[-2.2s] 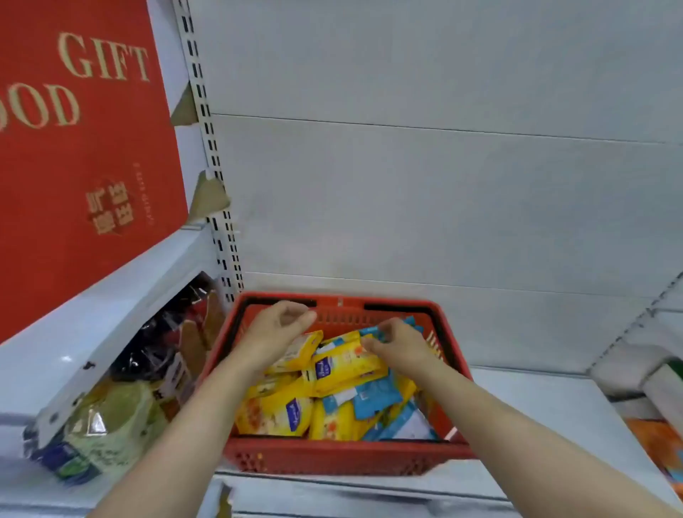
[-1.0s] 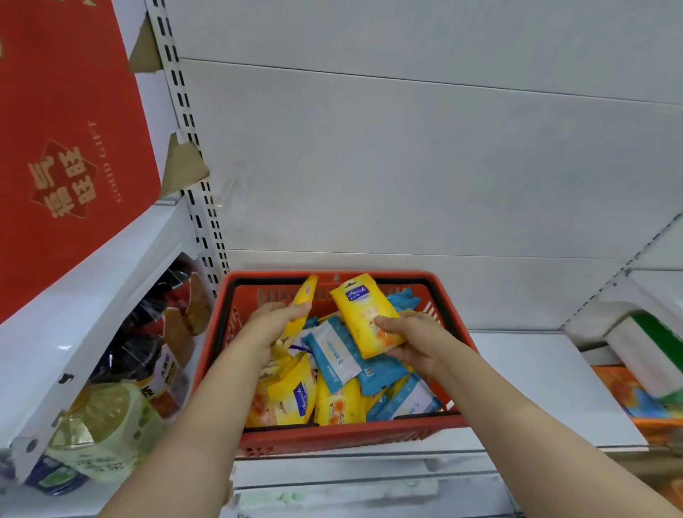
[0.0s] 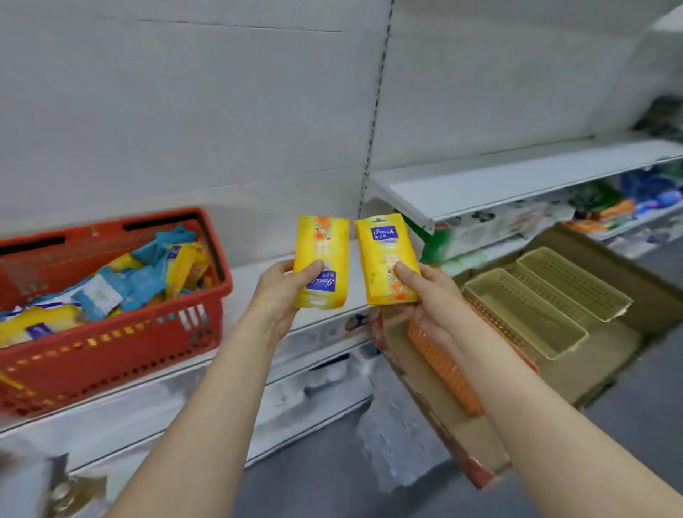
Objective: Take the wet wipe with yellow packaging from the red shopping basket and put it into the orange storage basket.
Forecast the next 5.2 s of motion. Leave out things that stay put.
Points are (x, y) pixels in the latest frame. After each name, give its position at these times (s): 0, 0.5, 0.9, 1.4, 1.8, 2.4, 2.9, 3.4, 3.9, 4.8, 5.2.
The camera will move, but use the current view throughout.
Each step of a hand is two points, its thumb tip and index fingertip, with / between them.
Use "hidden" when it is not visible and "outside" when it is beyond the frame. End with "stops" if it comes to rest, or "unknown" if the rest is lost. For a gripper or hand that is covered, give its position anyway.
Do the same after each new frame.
yellow wet wipe pack: (387, 258) (517, 304) (493, 307) (445, 328) (432, 329) (438, 328) stops
yellow wet wipe pack: (321, 262) (448, 307) (440, 306) (417, 338) (422, 344) (432, 337) (459, 329) (458, 352) (454, 348) (450, 355) (450, 355)
left hand: (320, 268)/(316, 267) (446, 309)/(431, 308) (439, 305)/(429, 308) (417, 336)/(403, 343) (428, 344)/(406, 351) (425, 334)/(410, 338) (447, 329)/(422, 333) (443, 338)/(429, 332) stops
right hand: (392, 269)/(390, 267) (526, 314)/(522, 309) (501, 310)/(505, 303) (445, 319)/(445, 312) (431, 323)/(438, 305) (434, 312)/(436, 321) (460, 318)/(450, 313) (455, 343)/(446, 339) (449, 332)/(448, 334) (455, 357)/(439, 343) (461, 365)/(436, 343)

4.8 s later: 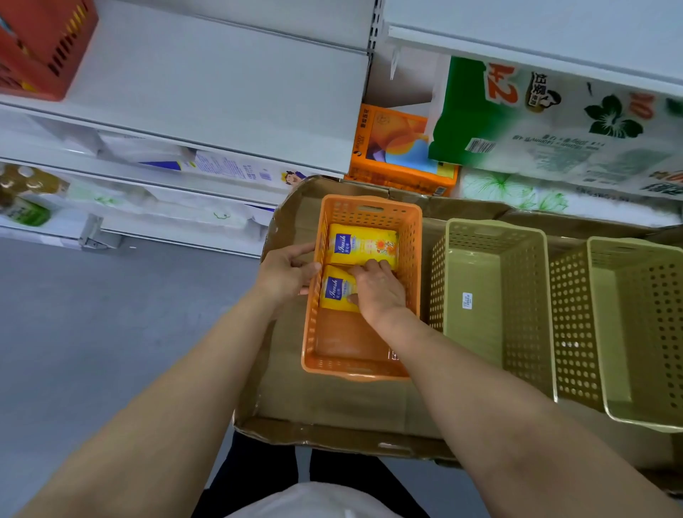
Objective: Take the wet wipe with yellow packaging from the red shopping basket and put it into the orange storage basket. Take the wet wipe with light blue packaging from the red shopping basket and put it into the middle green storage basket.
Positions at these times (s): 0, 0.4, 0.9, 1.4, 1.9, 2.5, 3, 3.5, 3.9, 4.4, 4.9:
yellow wet wipe pack: (350, 289) (347, 290) (363, 296) stops
light blue wet wipe pack: hidden hidden hidden outside outside outside outside outside outside outside (274, 451)
light blue wet wipe pack: hidden hidden hidden outside outside outside outside outside outside outside (249, 314)
left hand: (321, 262)/(318, 244) (320, 264)/(318, 244) (228, 252)/(232, 236) outside outside outside outside outside outside outside (244, 318)/(264, 301)
right hand: (350, 296)/(352, 268) (345, 309)/(344, 265) (323, 274)/(341, 254) outside outside outside outside outside outside outside (288, 443)/(313, 441)

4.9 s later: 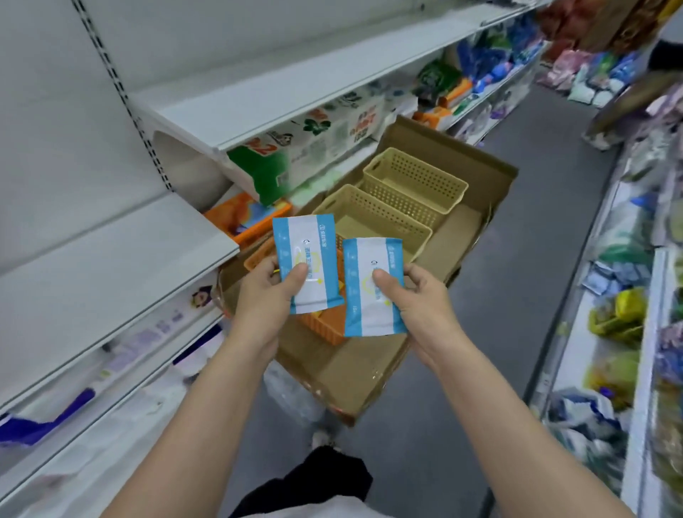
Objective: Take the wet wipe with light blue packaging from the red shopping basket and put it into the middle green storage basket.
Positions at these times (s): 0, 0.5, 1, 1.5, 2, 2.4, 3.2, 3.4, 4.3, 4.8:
light blue wet wipe pack: (374, 286) (393, 216) (350, 222) (338, 222) stops
light blue wet wipe pack: (307, 263) (338, 209) (331, 223) (338, 234) (357, 223) (357, 246) (358, 249) (358, 249) (358, 244) (371, 236)
left hand: (307, 267)/(305, 258) (338, 218)/(330, 209) (332, 227)/(319, 228) (331, 235)/(323, 240) (343, 222)/(321, 222) (344, 235)/(321, 224) (346, 231)/(320, 222) (346, 232)/(321, 222) (346, 231)/(321, 224) (314, 260)/(294, 258)
right hand: (373, 275)/(379, 273) (393, 222)/(398, 212) (349, 217)/(346, 214) (337, 220)/(336, 208) (359, 213)/(351, 211) (357, 232)/(350, 229) (356, 237)/(351, 230) (357, 236)/(352, 230) (360, 232)/(349, 222) (355, 210)/(345, 200)

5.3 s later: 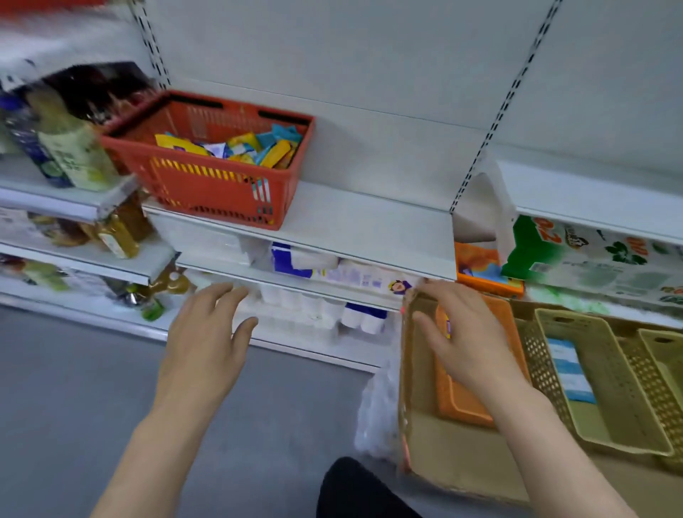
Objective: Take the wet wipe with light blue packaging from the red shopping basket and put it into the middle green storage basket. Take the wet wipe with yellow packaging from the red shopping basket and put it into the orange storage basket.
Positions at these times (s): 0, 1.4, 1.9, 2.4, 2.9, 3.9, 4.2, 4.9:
yellow wet wipe pack: hidden (239, 173) (238, 170) (242, 132) (254, 107) (489, 297) (511, 336) (473, 392)
yellow wet wipe pack: hidden (218, 170) (216, 170) (220, 169) (219, 103) (398, 262) (461, 279) (450, 320)
left hand: (247, 326)/(240, 296) (212, 131)/(220, 116) (221, 150)/(237, 137) (222, 148)/(218, 149) (214, 86)/(206, 93) (392, 246)/(392, 245) (459, 263)/(453, 261) (449, 308)/(440, 305)
right hand: (421, 316)/(421, 293) (222, 158)/(244, 149) (237, 160)/(251, 150) (261, 122)/(258, 119) (260, 113)/(264, 119) (496, 315)/(507, 309) (525, 347)/(532, 343) (474, 389)/(474, 385)

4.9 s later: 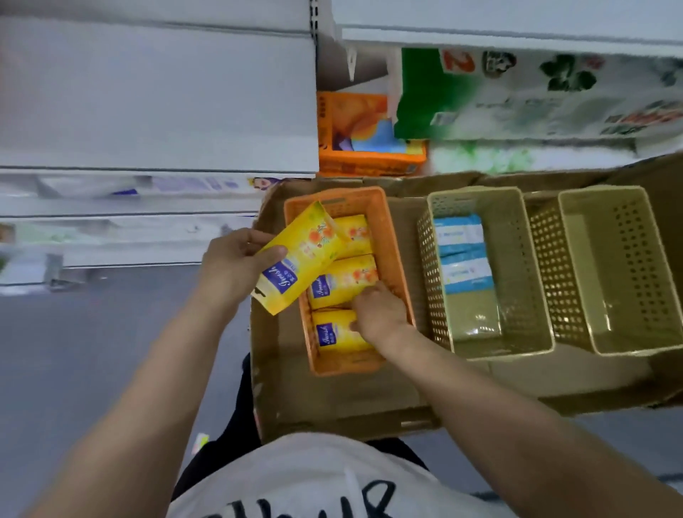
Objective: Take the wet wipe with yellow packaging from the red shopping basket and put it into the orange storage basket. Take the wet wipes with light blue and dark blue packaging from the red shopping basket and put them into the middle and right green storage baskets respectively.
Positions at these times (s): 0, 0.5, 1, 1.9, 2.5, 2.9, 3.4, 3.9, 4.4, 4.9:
yellow wet wipe pack: (298, 257) (312, 289) (358, 245) (334, 235) (334, 236) (350, 234) stops
left hand: (284, 248)/(275, 242) (305, 276)/(299, 267) (316, 275)/(300, 235) (308, 272)/(297, 224) (311, 268)/(304, 229) (106, 298)/(107, 263) outside outside outside outside
right hand: (352, 320)/(357, 308) (363, 230)/(362, 230) (354, 235)/(362, 220) (333, 236)/(333, 209) (334, 255)/(343, 222) (295, 257)/(307, 224) outside outside outside outside

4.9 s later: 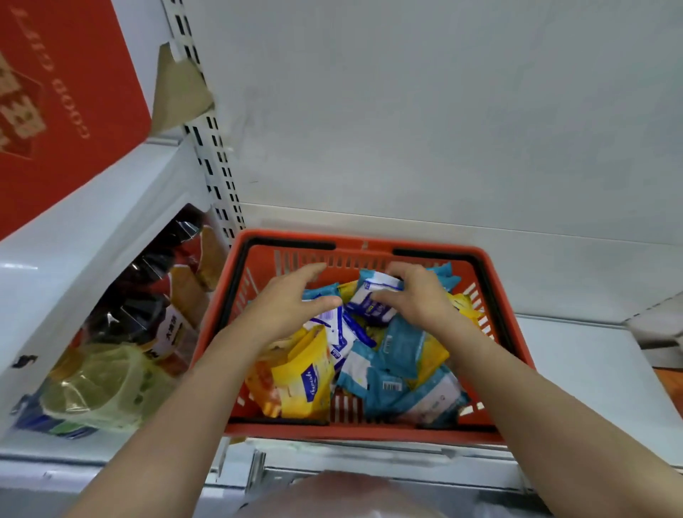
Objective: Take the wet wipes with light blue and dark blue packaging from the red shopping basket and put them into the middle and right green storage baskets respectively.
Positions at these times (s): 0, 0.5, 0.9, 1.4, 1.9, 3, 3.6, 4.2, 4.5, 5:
dark blue wet wipe pack: (375, 295) (371, 286) (409, 287) (491, 324) outside outside outside outside outside outside
light blue wet wipe pack: (319, 293) (348, 257) (340, 285) (411, 293) outside outside outside outside outside outside
left hand: (340, 298)/(326, 258) (360, 273)/(345, 267) (337, 280)/(330, 277) (415, 293)/(410, 289) outside outside outside outside outside outside
right hand: (373, 295)/(385, 292) (361, 289)/(362, 277) (404, 279)/(408, 281) (493, 316)/(507, 315) outside outside outside outside outside outside

